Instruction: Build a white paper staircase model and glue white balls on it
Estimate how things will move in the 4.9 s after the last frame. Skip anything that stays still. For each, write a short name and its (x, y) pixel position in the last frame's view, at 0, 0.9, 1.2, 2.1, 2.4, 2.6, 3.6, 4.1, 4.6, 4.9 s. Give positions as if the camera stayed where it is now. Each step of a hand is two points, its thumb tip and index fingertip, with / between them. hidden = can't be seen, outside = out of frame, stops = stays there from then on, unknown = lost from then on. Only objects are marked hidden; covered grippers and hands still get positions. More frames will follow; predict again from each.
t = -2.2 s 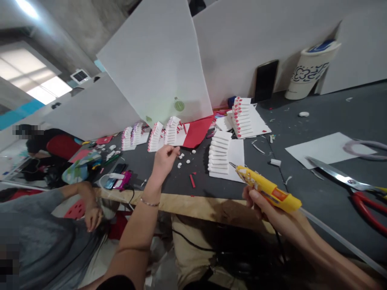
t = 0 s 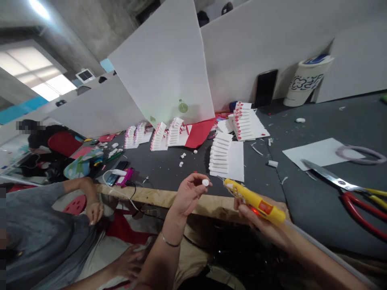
yellow hot glue gun: (254, 201) (245, 209) (245, 208) (245, 205) (245, 206) (245, 207) (243, 207) (241, 206) (262, 181) (269, 174)
small white ball: (206, 183) (208, 183) (209, 184) (209, 181) (209, 181) (208, 182) (207, 183) (205, 182) (207, 153) (213, 137)
left hand: (208, 188)/(205, 180) (209, 185)/(208, 180) (210, 186)/(209, 181) (210, 184)/(209, 178) (210, 185)/(209, 177) (209, 185)/(206, 182) (208, 187)/(205, 184) (206, 186)/(204, 181) (210, 156)/(204, 151) (215, 140)/(213, 136)
right hand: (236, 205)/(237, 210) (229, 211)/(239, 222) (229, 210)/(241, 224) (230, 209)/(244, 222) unknown

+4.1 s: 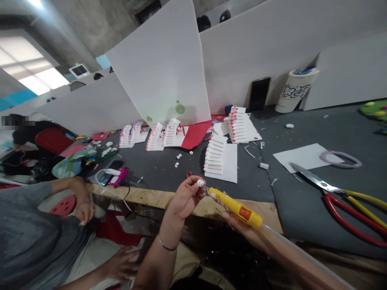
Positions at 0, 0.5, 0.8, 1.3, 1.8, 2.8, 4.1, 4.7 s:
yellow hot glue gun: (234, 206) (254, 182) (260, 176) (261, 174) (262, 175) (264, 173) (257, 179) (246, 178)
small white ball: (200, 183) (202, 154) (208, 139) (212, 139) (212, 139) (210, 139) hidden hidden
small white ball: (180, 155) hidden hidden hidden hidden hidden (179, 158) (181, 164)
left hand: (201, 186)/(200, 182) (205, 158)/(200, 152) (210, 142)/(209, 138) (213, 142)/(213, 139) (212, 140)/(212, 138) (212, 139)/(210, 136) (178, 160)/(178, 159) (180, 168)/(182, 163)
right hand: (220, 211)/(232, 224) (237, 187)/(233, 189) (245, 175)/(238, 180) (246, 173)/(236, 179) (246, 174)/(236, 180) (249, 173)/(239, 182) (243, 182)/(240, 183) (236, 179)/(234, 183)

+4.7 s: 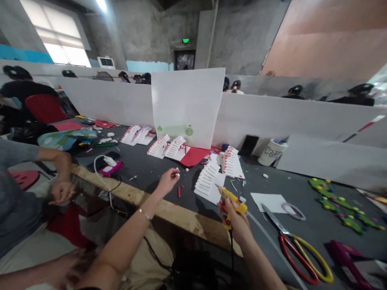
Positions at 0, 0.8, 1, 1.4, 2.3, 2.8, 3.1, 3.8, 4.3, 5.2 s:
yellow hot glue gun: (232, 201) (228, 201) (228, 203) (237, 203) (221, 214) (219, 215) (220, 216) (224, 216) (222, 217) (220, 217)
small white ball: (178, 175) (194, 203) (195, 205) (184, 193) (199, 193) (199, 193) (199, 193) (200, 195) (200, 195) (198, 192)
left hand: (178, 177)/(180, 175) (193, 206)/(195, 204) (193, 208)/(197, 206) (185, 195)/(183, 194) (200, 196)/(198, 191) (202, 197)/(200, 193) (202, 198)/(198, 192) (201, 195)/(201, 193) (202, 196)/(201, 194) (200, 194)/(198, 192)
right hand: (225, 199)/(221, 203) (221, 200)/(216, 206) (220, 200)/(215, 206) (228, 200)/(223, 205) (210, 217)/(210, 223) (208, 220)/(211, 226) (210, 220)/(213, 227) (211, 219)/(217, 232) (211, 221)/(214, 230) (209, 221)/(214, 229)

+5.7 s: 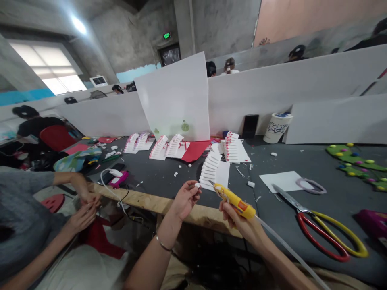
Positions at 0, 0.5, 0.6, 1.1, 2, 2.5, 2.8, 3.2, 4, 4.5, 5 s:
yellow hot glue gun: (235, 201) (233, 196) (233, 194) (231, 193) (232, 194) (233, 194) (233, 194) (234, 194) (243, 194) stops
small white ball: (197, 185) (203, 155) (208, 150) (211, 148) (212, 149) (212, 149) (212, 149) hidden hidden hidden hidden
left hand: (199, 189)/(196, 185) (206, 159)/(203, 155) (208, 153)/(207, 150) (210, 153)/(212, 149) (211, 152)/(213, 152) (210, 152)/(212, 152) (210, 152)/(213, 153) (209, 146)/(211, 148) (195, 196)/(197, 201) (185, 188)/(188, 188) (177, 186)/(180, 186)
right hand: (220, 202)/(220, 210) (220, 196)/(221, 203) (222, 193)/(221, 201) (221, 193)/(221, 199) (222, 194)/(220, 198) (222, 194)/(221, 199) (223, 193)/(221, 198) (223, 193)/(221, 198) (232, 194)/(231, 201) stops

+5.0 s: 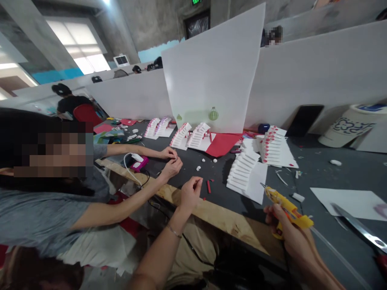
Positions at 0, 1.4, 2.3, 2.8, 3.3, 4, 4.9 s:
yellow hot glue gun: (287, 208) (286, 205) (274, 216) (293, 201) (305, 196) (322, 190) (318, 183)
small white ball: (215, 160) (219, 159) (235, 189) (244, 203) (243, 208) (240, 216) (252, 216)
left hand: (200, 180)/(202, 180) (218, 163)/(219, 161) (235, 191)/(232, 191) (244, 205)/(248, 204) (248, 208)/(251, 203) (239, 219)/(246, 212) (250, 220)/(257, 215)
right hand: (272, 204)/(266, 211) (274, 201)/(265, 209) (258, 214)/(255, 219) (283, 197)/(275, 203) unknown

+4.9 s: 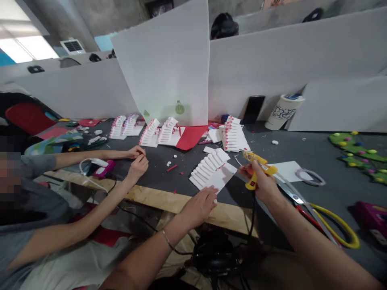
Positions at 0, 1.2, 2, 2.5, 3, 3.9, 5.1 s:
yellow hot glue gun: (258, 164) (238, 200) (245, 192) (270, 171) (271, 170) (264, 171) (240, 198)
small white ball: (215, 201) (205, 177) (220, 189) (215, 184) (208, 182) (203, 181) (209, 179)
left hand: (214, 205)/(220, 199) (208, 179)/(204, 177) (222, 192)/(219, 188) (217, 186)/(215, 185) (211, 185)/(209, 181) (207, 184)/(204, 179) (212, 182)/(209, 177)
right hand: (253, 160)/(248, 167) (225, 202)/(226, 208) (226, 192)/(225, 190) (249, 171)/(251, 179) (253, 169)/(257, 178) (247, 173)/(249, 177) (227, 200)/(230, 207)

